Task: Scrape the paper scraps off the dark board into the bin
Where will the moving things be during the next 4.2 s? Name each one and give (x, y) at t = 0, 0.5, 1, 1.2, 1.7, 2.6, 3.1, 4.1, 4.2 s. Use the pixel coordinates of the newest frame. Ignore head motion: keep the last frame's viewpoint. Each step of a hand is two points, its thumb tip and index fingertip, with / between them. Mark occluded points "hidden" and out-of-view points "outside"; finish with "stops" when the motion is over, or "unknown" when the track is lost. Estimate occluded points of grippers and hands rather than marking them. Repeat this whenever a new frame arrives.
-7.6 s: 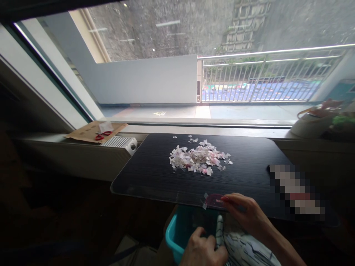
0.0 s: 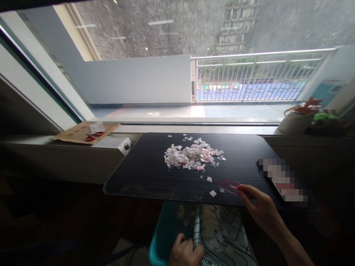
translucent pink plastic scraper: (229, 185) (236, 191) (231, 197) (230, 195) (228, 204) (225, 199) (219, 196) (218, 180) (222, 191)
teal bin with striped liner section: (197, 232) (202, 234) (223, 236) (225, 237) (225, 237) (223, 235) (222, 235) (203, 234) (190, 232)
white square paper scrap: (209, 179) (209, 179) (209, 179) (209, 179) (209, 179) (209, 179) (209, 179) (209, 181) (213, 196)
left hand: (201, 254)/(197, 258) (202, 252)/(203, 258) (220, 251)/(223, 261) (225, 249)/(227, 259) (226, 248)/(228, 258) (227, 249)/(225, 256) (223, 248)/(224, 257) (203, 255)/(202, 260) (196, 258)/(192, 258)
right hand: (238, 191)/(234, 190) (247, 199)/(243, 197) (243, 200)/(238, 199) (242, 202)/(237, 201) (241, 207)/(236, 209) (237, 200)/(234, 202) (229, 198)/(225, 201) (227, 183)/(224, 185) (231, 192)/(229, 195)

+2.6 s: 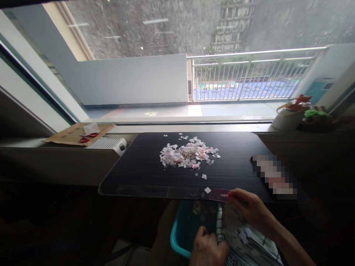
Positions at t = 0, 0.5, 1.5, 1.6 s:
translucent pink plastic scraper: (220, 195) (214, 193) (213, 177) (217, 187)
teal bin with striped liner section: (218, 231) (217, 231) (199, 230) (186, 229)
white square paper scrap: (204, 176) (204, 176) (204, 179) (208, 192)
left hand: (222, 244)/(220, 250) (218, 243)/(219, 251) (199, 250)/(198, 255) (192, 254)/(188, 253)
right hand: (231, 196)/(229, 198) (223, 194)/(220, 197) (221, 179)/(218, 182) (225, 188)/(224, 192)

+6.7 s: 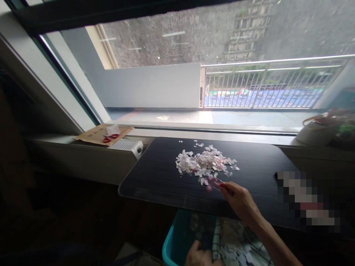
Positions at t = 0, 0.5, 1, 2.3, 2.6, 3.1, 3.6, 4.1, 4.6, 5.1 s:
translucent pink plastic scraper: (217, 184) (217, 187) (225, 201) (221, 186) (219, 191) (216, 188) (212, 203) (213, 212) (227, 180) (232, 202)
teal bin with striped liner section: hidden hidden hidden (213, 242) (217, 244) (218, 243) (219, 243) (219, 244) (208, 240) (200, 239)
right hand: (221, 188)/(218, 190) (222, 190)/(218, 193) (235, 204)/(231, 207) (229, 191)/(225, 193) (227, 196)/(223, 199) (224, 193)/(221, 196) (220, 203)/(219, 211) (223, 212)/(222, 223) (234, 186)/(230, 187) (241, 205)/(238, 209)

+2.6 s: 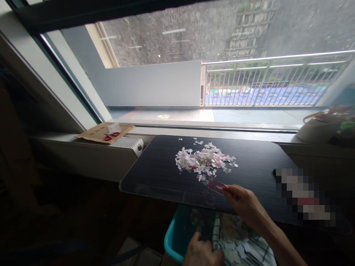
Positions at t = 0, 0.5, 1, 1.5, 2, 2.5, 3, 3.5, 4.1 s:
translucent pink plastic scraper: (217, 187) (214, 184) (209, 199) (211, 207) (225, 177) (230, 198) (233, 202) (217, 186) (214, 182)
teal bin with striped liner section: (215, 238) (216, 237) (216, 238) (217, 238) (206, 235) (198, 233) (199, 234) (205, 235) (211, 235)
left hand: (215, 257)/(213, 258) (216, 259)/(214, 257) (215, 258)/(215, 256) (218, 254)/(215, 258) (207, 251)/(206, 255) (206, 254)/(201, 254) (202, 256)/(201, 255) unknown
right hand: (225, 192)/(221, 195) (222, 189)/(219, 192) (217, 199)/(216, 206) (220, 207)/(220, 218) (232, 183)/(228, 183) (238, 201)/(236, 205) (242, 206)/(239, 210) (226, 188)/(221, 188) (220, 189)/(216, 191)

